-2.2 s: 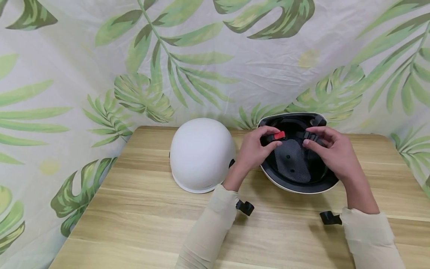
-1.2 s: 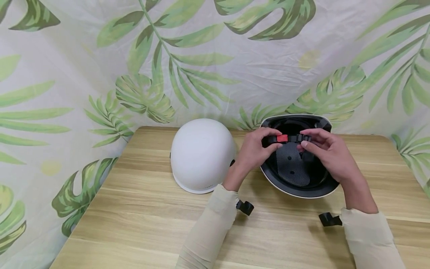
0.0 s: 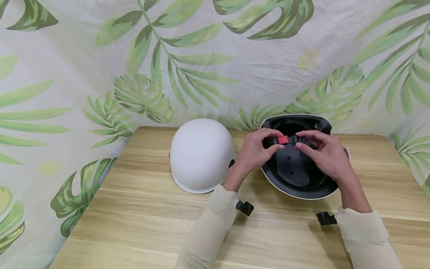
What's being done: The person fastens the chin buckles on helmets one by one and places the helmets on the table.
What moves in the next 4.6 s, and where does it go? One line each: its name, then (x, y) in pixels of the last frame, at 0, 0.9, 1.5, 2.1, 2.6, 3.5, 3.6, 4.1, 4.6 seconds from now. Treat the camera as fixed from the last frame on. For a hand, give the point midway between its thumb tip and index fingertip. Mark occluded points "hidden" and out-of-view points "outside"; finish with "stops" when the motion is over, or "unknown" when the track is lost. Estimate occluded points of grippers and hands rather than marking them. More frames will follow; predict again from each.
left hand: (274, 142) (274, 144) (272, 144) (270, 147) (274, 146) (262, 134) (261, 133) (258, 137) (258, 139)
right hand: (287, 140) (284, 143) (285, 143) (283, 146) (284, 148) (326, 135) (325, 135) (321, 142) (324, 147)

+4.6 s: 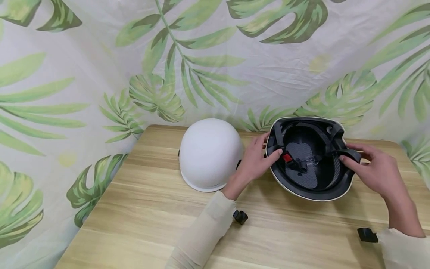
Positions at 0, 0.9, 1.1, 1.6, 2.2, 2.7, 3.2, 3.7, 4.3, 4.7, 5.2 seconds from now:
white helmet with red chin buckle: (311, 158) (306, 157) (306, 157) (306, 156) (304, 156) (299, 155) (299, 154) (295, 155) stops
right hand: (334, 151) (326, 153) (326, 154) (334, 156) (332, 160) (324, 161) (327, 160) (318, 164) (318, 164) (313, 166) (310, 169)

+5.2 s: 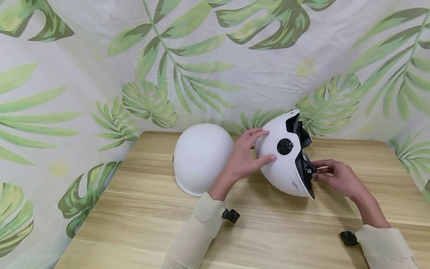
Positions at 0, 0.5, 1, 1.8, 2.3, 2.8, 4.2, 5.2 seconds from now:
white helmet with red chin buckle: (286, 155) (283, 155) (283, 155) (283, 155) (282, 154) (282, 154) (290, 154) (297, 155)
right hand: (302, 169) (300, 171) (300, 172) (297, 143) (286, 141) (287, 139) (302, 131) (319, 136)

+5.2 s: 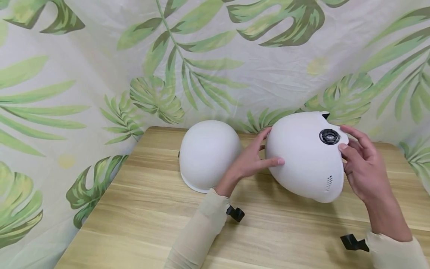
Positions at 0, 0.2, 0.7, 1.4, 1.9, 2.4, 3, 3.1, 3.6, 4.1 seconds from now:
white helmet with red chin buckle: (306, 155) (308, 157) (309, 155) (312, 154) (312, 155) (315, 155) (315, 157) (317, 157) stops
left hand: (268, 142) (270, 142) (270, 141) (269, 141) (269, 141) (272, 144) (274, 145) (275, 146) (277, 148) (278, 150)
right hand: (329, 136) (332, 138) (335, 141) (342, 144) (343, 147) stops

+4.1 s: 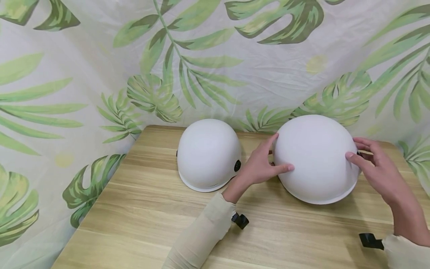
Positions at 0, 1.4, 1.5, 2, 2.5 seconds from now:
white helmet with red chin buckle: (316, 159) (315, 165) (314, 166) (312, 167) hidden

